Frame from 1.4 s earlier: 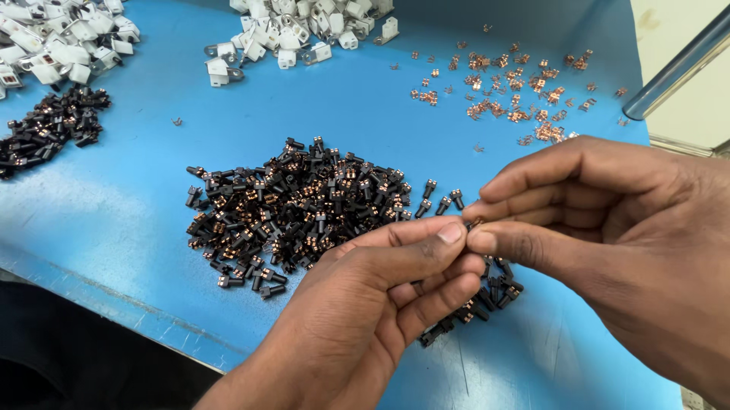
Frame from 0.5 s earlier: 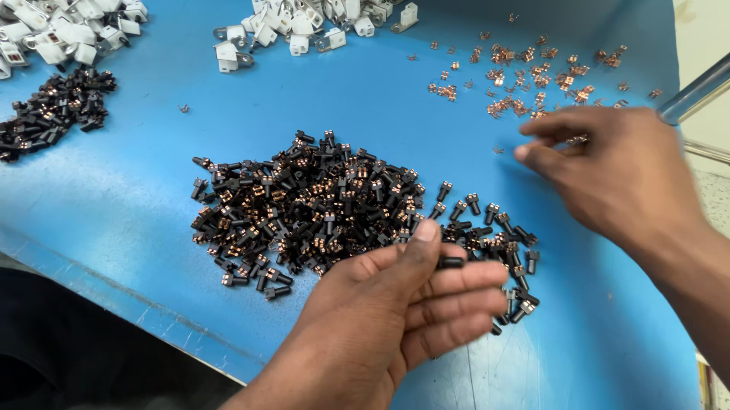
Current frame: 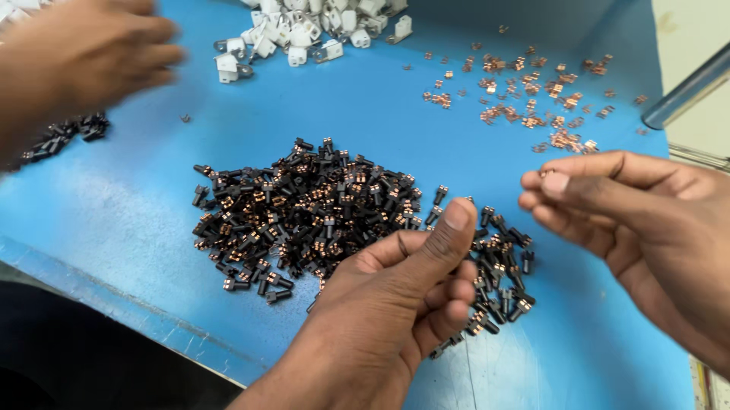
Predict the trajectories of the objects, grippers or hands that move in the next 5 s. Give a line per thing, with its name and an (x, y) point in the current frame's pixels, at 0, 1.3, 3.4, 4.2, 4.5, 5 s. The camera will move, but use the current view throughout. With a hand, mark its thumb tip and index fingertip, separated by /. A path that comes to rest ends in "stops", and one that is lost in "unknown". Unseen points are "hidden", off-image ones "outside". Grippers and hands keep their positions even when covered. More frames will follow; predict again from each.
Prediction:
handful of black plastic plungers: hidden hidden hidden (469, 255) (474, 274) (477, 287)
black plastic plunger: hidden hidden hidden hidden (515, 219) (539, 201)
small copper clip: hidden hidden hidden hidden (575, 217) (551, 206)
left hand: (457, 215)/(451, 258) (452, 235)/(473, 248) outside (470, 219)/(490, 226) (488, 208)/(516, 210) (509, 205)/(529, 202)
right hand: (566, 174)/(547, 177) (495, 253)/(482, 234) (548, 190)/(553, 177) (582, 204)/(573, 212) (606, 205)/(571, 221) (585, 189)/(543, 213)

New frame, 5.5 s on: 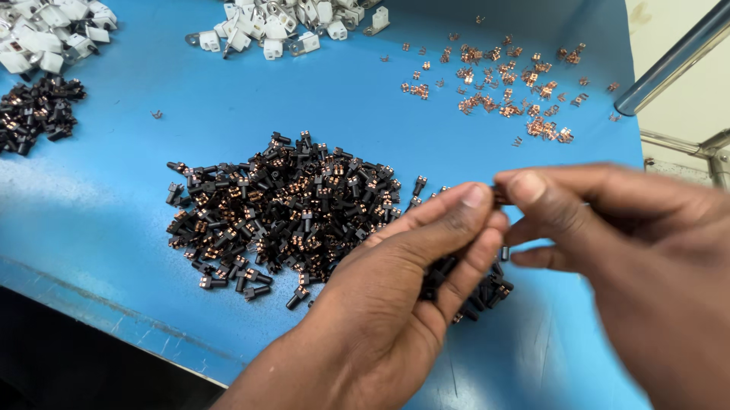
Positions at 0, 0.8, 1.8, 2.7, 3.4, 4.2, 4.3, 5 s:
handful of black plastic plungers: (438, 276) (424, 274) (446, 297) (418, 280) (413, 268) (426, 280) (430, 280) (450, 286)
black plastic plunger: hidden (442, 232) (508, 222) (496, 175) hidden hidden hidden hidden
small copper clip: (518, 141) hidden (520, 219) hidden hidden hidden hidden hidden
left hand: (469, 201)/(490, 197) (419, 206)/(460, 221) (479, 212)/(508, 247) (421, 230)/(447, 232) (404, 236)/(437, 227) (436, 217)/(467, 215) (444, 214)/(468, 222) (469, 205)/(501, 244)
right hand: (521, 179)/(500, 179) (523, 141)/(536, 146) (552, 203)/(517, 219) (503, 176)/(508, 178) (531, 109)/(521, 110) (546, 168)/(526, 177) (553, 181)/(530, 187) (536, 198)/(507, 214)

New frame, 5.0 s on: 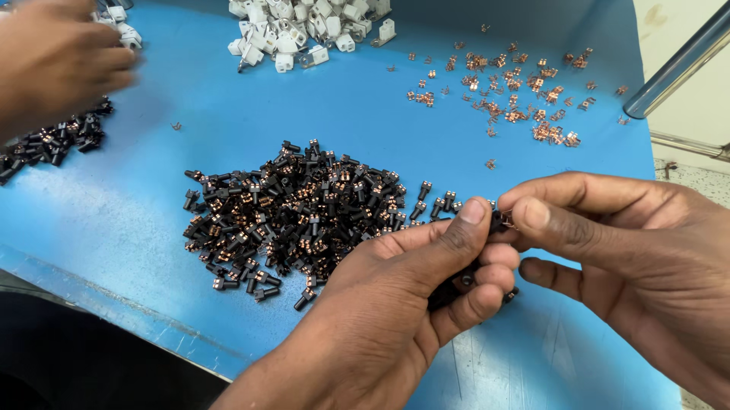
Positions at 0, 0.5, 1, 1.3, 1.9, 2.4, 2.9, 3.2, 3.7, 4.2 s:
handful of black plastic plungers: (453, 288) (440, 283) (430, 279) (423, 283) (436, 282) (419, 281) (430, 289) (429, 273) (432, 264) (433, 263)
black plastic plunger: (497, 220) (463, 237) hidden hidden hidden hidden hidden hidden hidden hidden
black plastic plunger: hidden hidden hidden hidden (486, 207) (467, 213) (484, 187) stops
small copper clip: (490, 164) (490, 164) (490, 164) (492, 177) (493, 203) hidden hidden hidden hidden hidden
left hand: (471, 208)/(503, 246) (454, 222)/(459, 270) (429, 234)/(455, 238) (430, 217)/(448, 246) (458, 218)/(484, 221) (443, 231)/(466, 230) (448, 242)/(472, 227) (434, 232)/(469, 226) (430, 206)/(468, 232) (429, 235)/(445, 227)
right hand: (541, 201)/(513, 218) (485, 238)/(473, 225) (513, 189)/(505, 179) (502, 167)/(503, 162) (530, 202)/(498, 214) (488, 224)/(484, 210) (505, 147)/(514, 151) (502, 142)/(509, 145) (498, 143)/(503, 139) (559, 174)/(538, 177)

